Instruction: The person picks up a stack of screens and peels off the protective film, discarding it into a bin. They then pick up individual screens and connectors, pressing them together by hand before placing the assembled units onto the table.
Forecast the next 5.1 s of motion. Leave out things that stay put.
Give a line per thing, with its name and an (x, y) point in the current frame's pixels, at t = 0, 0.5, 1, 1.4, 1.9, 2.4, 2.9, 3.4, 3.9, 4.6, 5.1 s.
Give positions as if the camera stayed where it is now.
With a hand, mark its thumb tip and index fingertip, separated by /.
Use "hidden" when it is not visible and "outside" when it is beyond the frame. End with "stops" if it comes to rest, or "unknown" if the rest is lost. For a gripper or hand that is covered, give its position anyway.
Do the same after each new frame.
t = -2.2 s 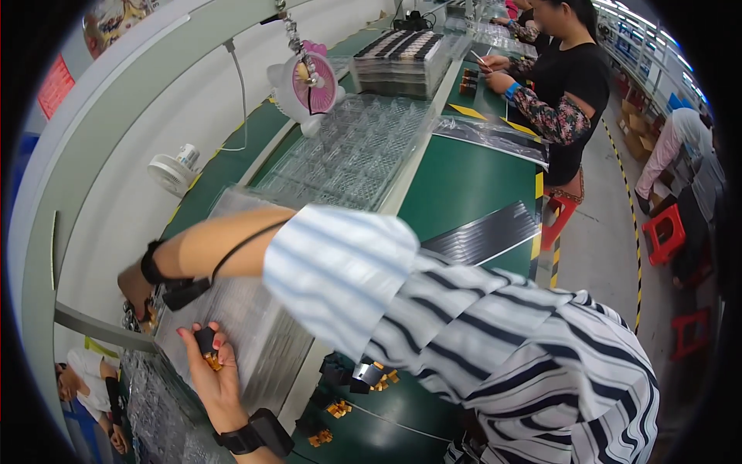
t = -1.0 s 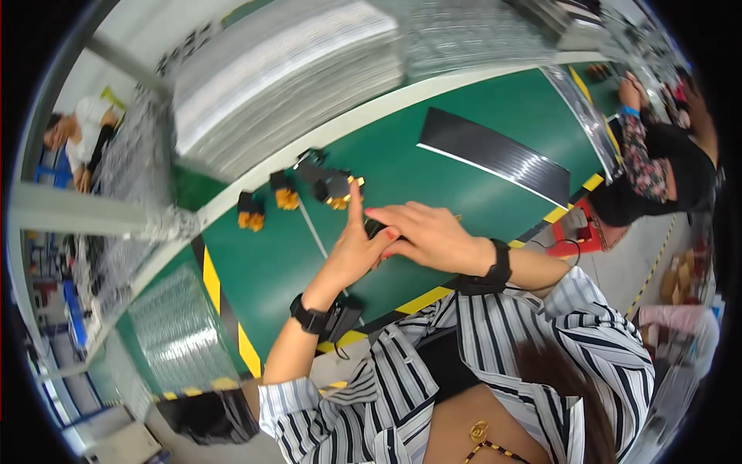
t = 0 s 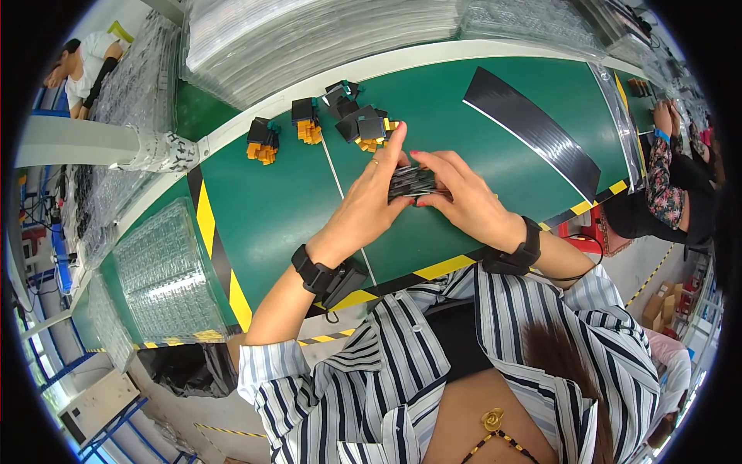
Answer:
stack of small black screens with orange connectors: (412, 181) (414, 175) (413, 177) (412, 185) (413, 174) (410, 172) (412, 173) (420, 122) (411, 93) (394, 88) (396, 83)
metal tweezers with yellow end: hidden hidden hidden hidden (492, 135) (491, 151) (489, 166) hidden hidden hidden (477, 104)
left hand: (409, 203)/(399, 124) (416, 198)/(396, 118) (415, 200)/(393, 119) (415, 199)/(391, 121) (412, 191)/(385, 113) (410, 193)/(389, 119) (403, 191)/(390, 121) (408, 191)/(371, 116) (397, 146)/(383, 79) (400, 105)/(362, 56) (394, 71)/(358, 61)
right hand: (424, 202)/(415, 155) (438, 173)/(435, 151) (443, 157)/(443, 148) (423, 169)/(413, 161) (426, 160)/(409, 143) (430, 190)/(415, 142) (422, 190)/(407, 151) (437, 141)/(420, 103) (431, 95)/(407, 85) (398, 79)/(372, 64) (422, 70)/(425, 81)

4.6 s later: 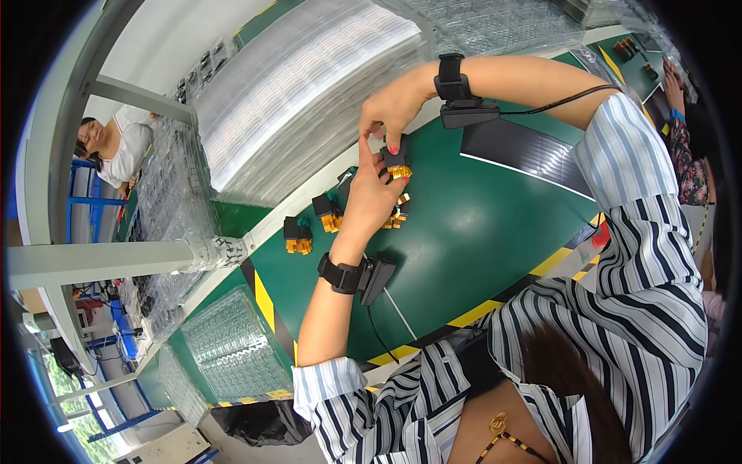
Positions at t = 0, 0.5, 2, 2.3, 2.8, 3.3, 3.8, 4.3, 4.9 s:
stack of small black screens with orange connectors: (395, 160) (396, 155) (390, 153) (390, 152) (384, 140) (380, 144) (374, 146) (365, 142) (367, 144)
metal tweezers with yellow end: hidden (473, 152) (436, 181) (432, 183) (444, 168) hidden hidden hidden (438, 171)
left hand: (404, 177)/(360, 137) (389, 149)/(359, 140) (389, 149)/(396, 146) (387, 149)/(394, 146) (377, 137)/(388, 128) (349, 128)/(378, 126) (339, 137)/(365, 130) (330, 138)/(358, 127) (326, 139)/(353, 119)
right hand: (396, 152)/(372, 141) (414, 137)/(421, 144) (397, 145)/(403, 150) (401, 146)/(406, 146) (398, 143)/(396, 147) (388, 143)/(394, 134) (377, 142)/(385, 132) (372, 150)/(393, 151) (369, 145)/(384, 148)

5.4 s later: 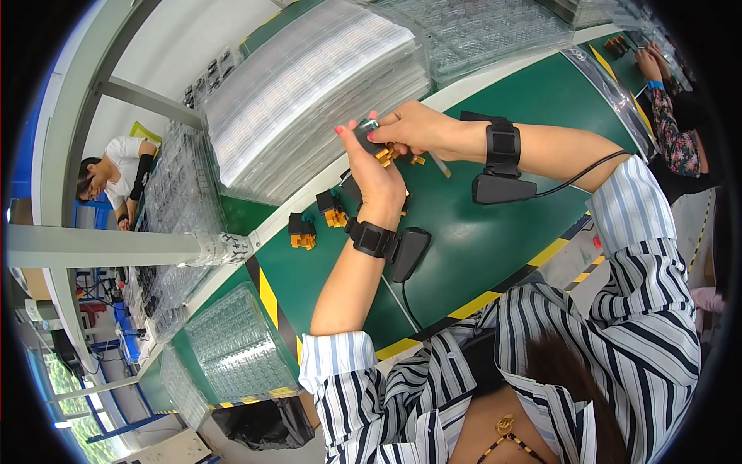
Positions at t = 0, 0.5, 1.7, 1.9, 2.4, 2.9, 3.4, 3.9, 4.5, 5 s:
stack of small black screens with orange connectors: (374, 142) (398, 141) (414, 139) (413, 138) (415, 136) (403, 142) (404, 143) (416, 158) stops
metal tweezers with yellow end: (437, 161) (451, 159) (464, 148) (463, 148) (457, 144) (446, 148) (456, 162) hidden hidden hidden
left hand: (334, 130)/(360, 119) (366, 116)/(399, 120) (376, 143)/(376, 138) (384, 140)/(386, 135) (398, 129)/(405, 124) (391, 142)/(382, 120) (402, 152)/(384, 129) (345, 155)/(332, 124) (286, 119)/(281, 113) (291, 109)/(279, 98)
right hand: (376, 138)/(390, 147) (390, 126)/(405, 138) (406, 136)/(421, 140) (404, 132)/(424, 138) (407, 121)/(420, 132) (395, 125)/(411, 135) (397, 134)/(408, 138) (410, 85)/(406, 74) (387, 43)/(390, 39) (379, 46)/(379, 41)

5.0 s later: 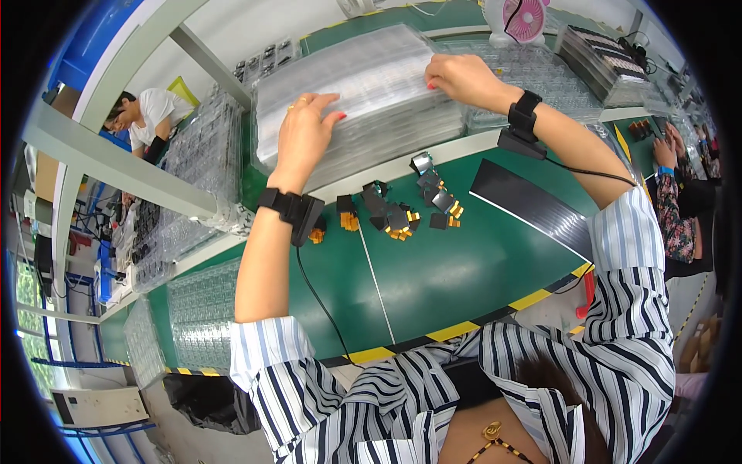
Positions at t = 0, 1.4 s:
left hand: (342, 114)/(335, 100) (382, 105)/(381, 93)
right hand: (432, 83)/(433, 78) (456, 83)/(458, 78)

